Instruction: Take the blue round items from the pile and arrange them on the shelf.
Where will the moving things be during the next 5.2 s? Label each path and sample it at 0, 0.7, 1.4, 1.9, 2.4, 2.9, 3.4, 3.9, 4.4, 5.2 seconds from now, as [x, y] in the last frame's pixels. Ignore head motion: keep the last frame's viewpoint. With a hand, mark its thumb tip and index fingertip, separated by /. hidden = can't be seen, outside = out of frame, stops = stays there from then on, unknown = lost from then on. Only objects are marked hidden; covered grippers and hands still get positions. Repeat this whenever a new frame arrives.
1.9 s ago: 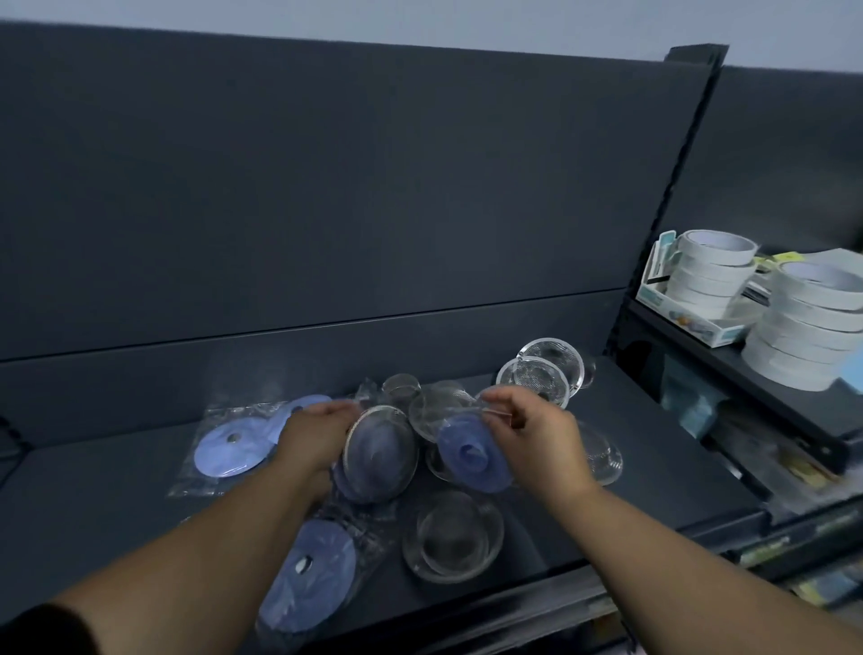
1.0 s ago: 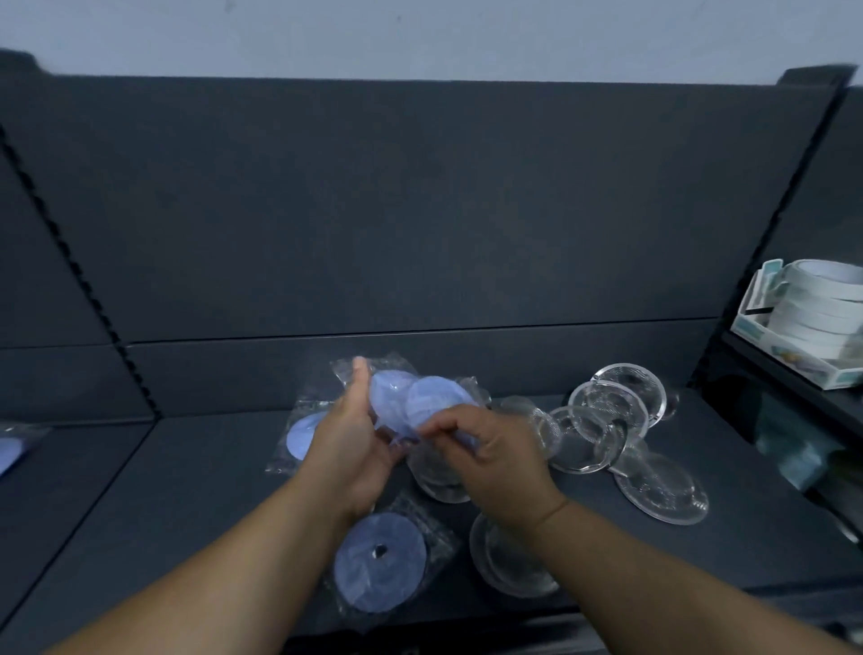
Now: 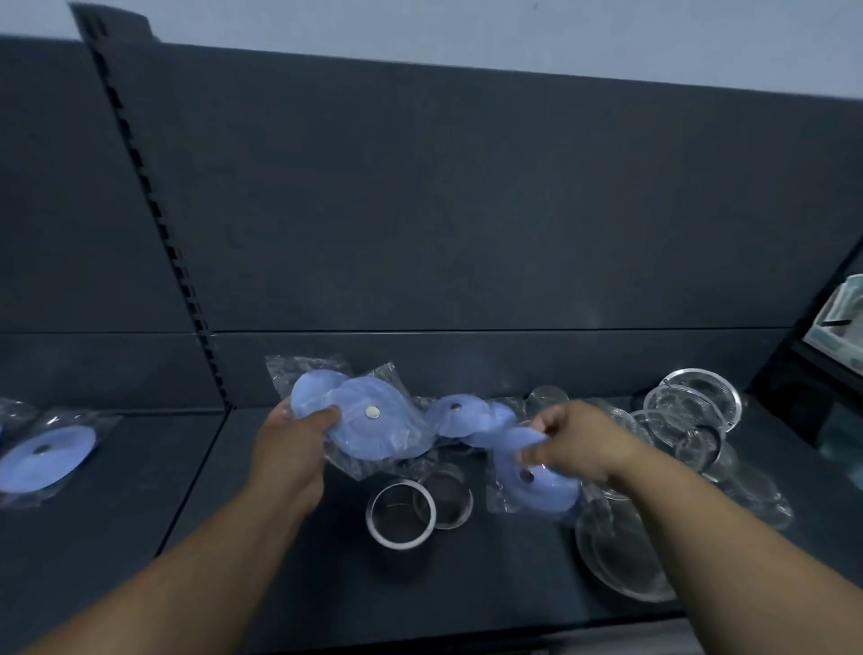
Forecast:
bagged blue round drain cover: [318, 393] [301, 398] outside outside outside outside outside outside stops
bagged blue round drain cover: [372, 416] [328, 441] [84, 600] outside outside outside outside outside outside outside
bagged blue round drain cover: [535, 473] [368, 413] [142, 534] outside outside outside outside outside [0, 504] outside
left hand: [339, 409]/[329, 387] [286, 389]/[315, 393] outside outside outside outside outside outside outside outside
right hand: [515, 461]/[529, 450] [382, 388]/[377, 405] [127, 532]/[146, 534] outside outside outside outside outside/[25, 479] outside/[2, 469] outside

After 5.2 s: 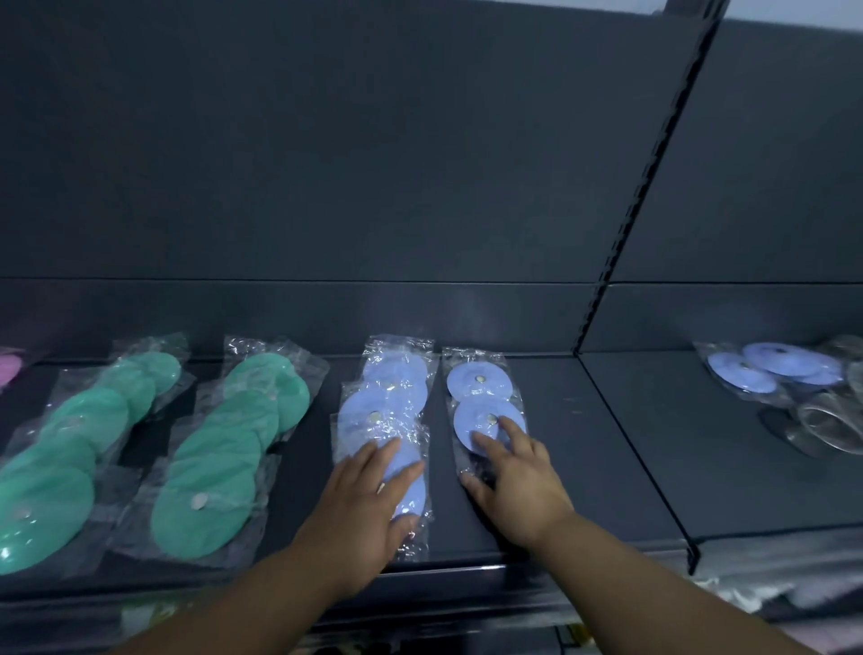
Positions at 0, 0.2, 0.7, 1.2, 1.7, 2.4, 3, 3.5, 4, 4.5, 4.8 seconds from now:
bagged blue round drain cover: [402, 486] [380, 489] stops
bagged blue round drain cover: [742, 373] [742, 373] [742, 373] [742, 373] [742, 373] [760, 380] [816, 359] [856, 349] outside outside outside
bagged blue round drain cover: [782, 358] [782, 358] [782, 358] [782, 358] [782, 358] [777, 361] [854, 312] outside outside outside [537, 611]
bagged blue round drain cover: [818, 370] [818, 370] [818, 370] [818, 370] [818, 370] [816, 375] outside outside outside outside [620, 559]
left hand: [407, 519]/[409, 470] [398, 513]/[398, 468] [599, 536]/[569, 511] outside [797, 395]/[740, 367] [775, 384]/[721, 366] [821, 369]/[818, 361] outside/[857, 356] outside/[856, 507] outside outside/[493, 645]
right hand: [463, 472]/[468, 427] [481, 475]/[486, 434] [693, 510]/[694, 466] outside outside [821, 386]/[782, 348] outside outside outside outside [628, 546]/[612, 513]

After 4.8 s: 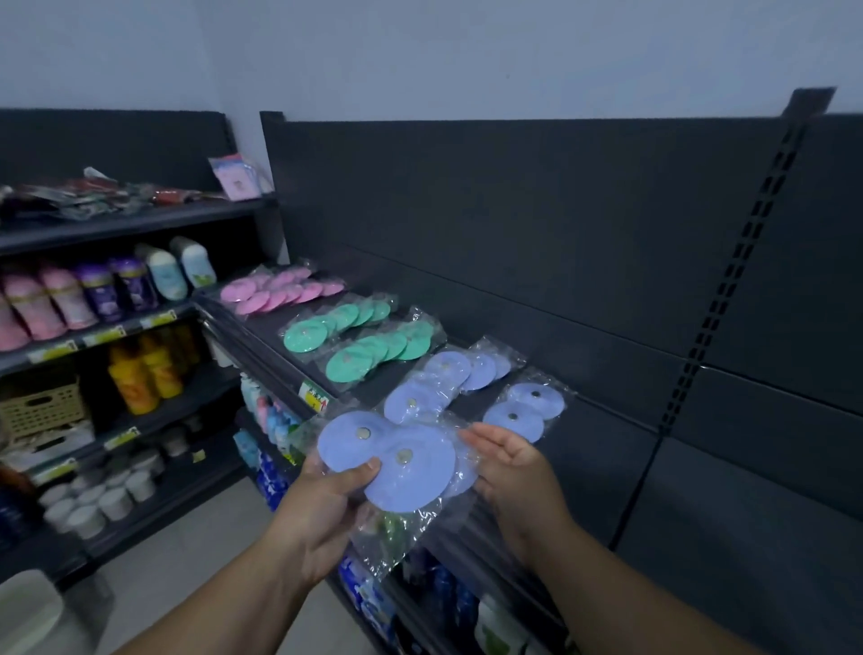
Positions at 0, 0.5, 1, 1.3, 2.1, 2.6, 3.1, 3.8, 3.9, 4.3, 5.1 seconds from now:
bagged blue round drain cover: [514, 421] [514, 421] [514, 421] [514, 421] [514, 421] [536, 401] [545, 413] [578, 435] [575, 430] [576, 428] [566, 416]
bagged blue round drain cover: [355, 442] [386, 366] [420, 340] [435, 343] [494, 408] [496, 406] hidden hidden hidden [489, 409] [501, 416]
bagged blue round drain cover: [409, 467] [428, 386] [449, 366] [459, 381] [549, 440] [504, 472] [504, 472] [504, 472] [504, 472] [504, 472] [514, 475]
bagged blue round drain cover: [458, 465] [487, 435] [489, 412] [479, 403] [469, 432] stops
bagged blue round drain cover: [534, 398] [534, 398] [534, 398] [534, 398] [534, 398] [534, 398] [548, 393] [592, 408] stops
left hand: [380, 464]/[365, 432] [405, 375]/[397, 358] [422, 348]/[428, 334] [431, 357]/[434, 333] [467, 428]/[478, 395] [482, 394]/[492, 365] [543, 399]/[539, 401] [581, 427]/[572, 411] [575, 427]/[565, 408] [563, 433]/[564, 401] [502, 409]/[504, 382]
right hand: [469, 464]/[466, 432] [501, 424]/[504, 411] [490, 423]/[519, 397] [497, 384]/[491, 393] [554, 412]/[548, 422] [538, 400]/[560, 409] [541, 403]/[582, 399] [605, 442]/[631, 417] [603, 436]/[619, 407] [598, 433]/[621, 411] [493, 452]/[541, 423]

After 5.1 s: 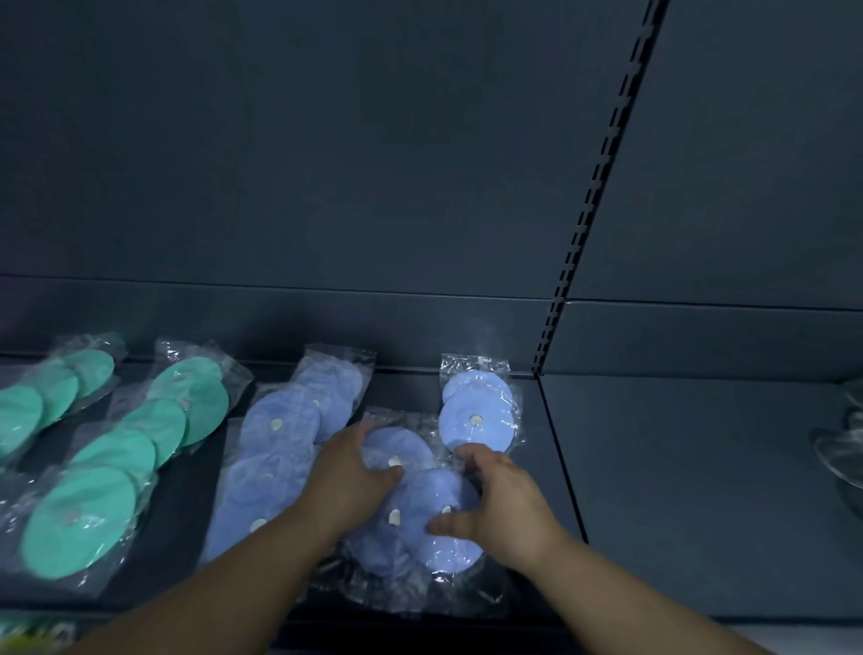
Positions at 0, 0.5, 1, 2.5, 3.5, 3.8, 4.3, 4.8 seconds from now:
bagged blue round drain cover: [396, 458] [411, 451] [480, 460] hidden [479, 466] [482, 461] [486, 462] [494, 457]
bagged blue round drain cover: [444, 520] [449, 511] [508, 517] [498, 463] [472, 547] [474, 547] [485, 554] [497, 553]
bagged blue round drain cover: [387, 527] [387, 531] [467, 526] [478, 524] [477, 500] hidden hidden hidden
left hand: [401, 456]/[379, 412] [400, 488]/[387, 429] [451, 495]/[456, 458] [471, 456]/[467, 447] [464, 513]/[454, 451] [471, 449]/[418, 407] [483, 423]/[441, 391] [474, 431]/[434, 402]
right hand: [425, 527]/[451, 443] [436, 531]/[473, 444] [497, 526]/[544, 438] [516, 489]/[537, 481] [490, 540]/[514, 500] [490, 476]/[523, 428] [503, 437]/[523, 404] [520, 440]/[533, 402]

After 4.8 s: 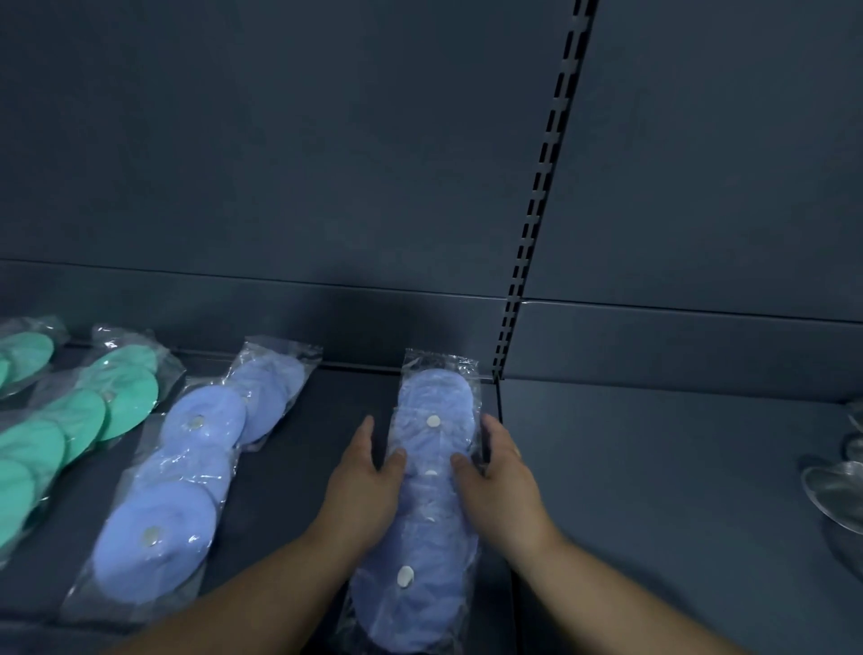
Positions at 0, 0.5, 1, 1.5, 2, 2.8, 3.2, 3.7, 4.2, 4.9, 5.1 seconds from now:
bagged blue round drain cover: [181, 474] [181, 474] [190, 479] [200, 484] [222, 480] [251, 487] [258, 484] [253, 494] [246, 493] [234, 495] [234, 495]
bagged blue round drain cover: [154, 540] [154, 540] [172, 548] [163, 546] [182, 552] [213, 557] [216, 556] [215, 562] [212, 559] [180, 575] [198, 563]
bagged blue round drain cover: [409, 581] [424, 576] [436, 571] stops
row of bagged blue drain covers: [240, 401] [240, 401] [240, 401] [234, 396] [263, 398] [293, 400] [294, 403] [290, 409] stops
left hand: [402, 441]/[369, 406] [402, 492]/[372, 434] [206, 479]/[175, 424] [184, 464]/[170, 415] [208, 385]/[199, 360] [245, 410]/[241, 367] [241, 433]/[249, 392] [238, 430]/[245, 415] [203, 440]/[207, 406] [170, 525]/[170, 515] [180, 520]/[189, 484]
right hand: [456, 453]/[480, 410] [427, 493]/[468, 421] [275, 482]/[292, 425] [216, 428]/[241, 412] [243, 403]/[274, 382] [285, 411]/[294, 398] [312, 419]/[313, 399] [300, 434]/[303, 440] [289, 439]/[319, 425] [203, 565]/[232, 562] [225, 552]/[244, 544]

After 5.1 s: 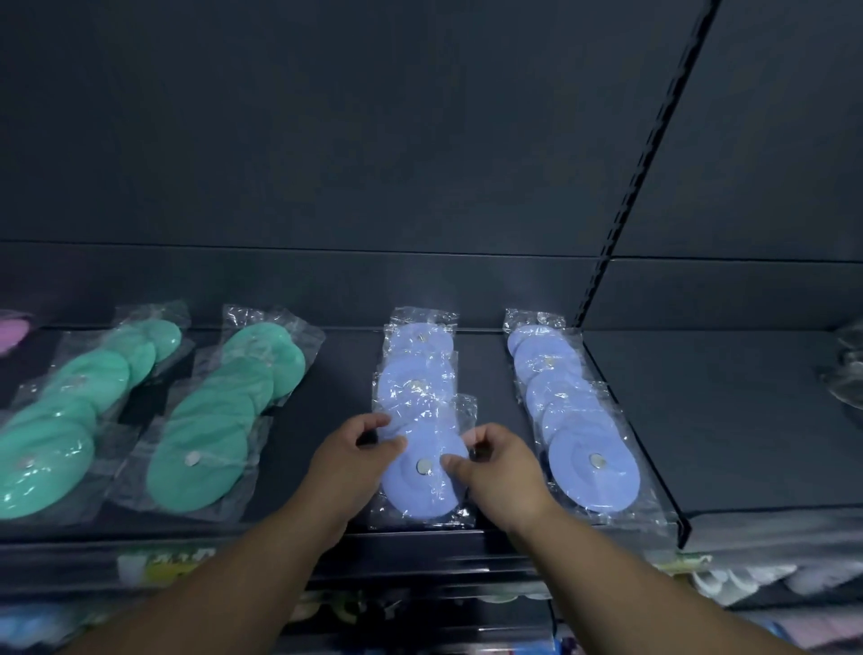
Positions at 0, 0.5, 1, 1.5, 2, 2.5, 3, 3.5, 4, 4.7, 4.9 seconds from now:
row of bagged green drain covers: [227, 411] [227, 411] [227, 411] [242, 413] [273, 425] [287, 435] [292, 431] [290, 430] [289, 437] [285, 431] [299, 429]
left hand: [403, 437]/[393, 414] [413, 426]/[387, 389] [353, 431]/[323, 377] [189, 446]/[187, 406] [200, 355]/[190, 333] [237, 330]/[245, 336] [272, 325]/[282, 326] [266, 343]/[266, 330] [255, 343]/[258, 332] [222, 414]/[214, 384] [244, 413]/[236, 379]
right hand: [442, 460]/[456, 452] [423, 468]/[442, 417] [418, 441]/[444, 382] [238, 434]/[275, 393] [275, 362]/[326, 356] [315, 354]/[314, 354] [322, 352]/[321, 342] [317, 347]/[325, 322] [322, 347]/[331, 338] [256, 420]/[291, 389] [280, 414]/[306, 381]

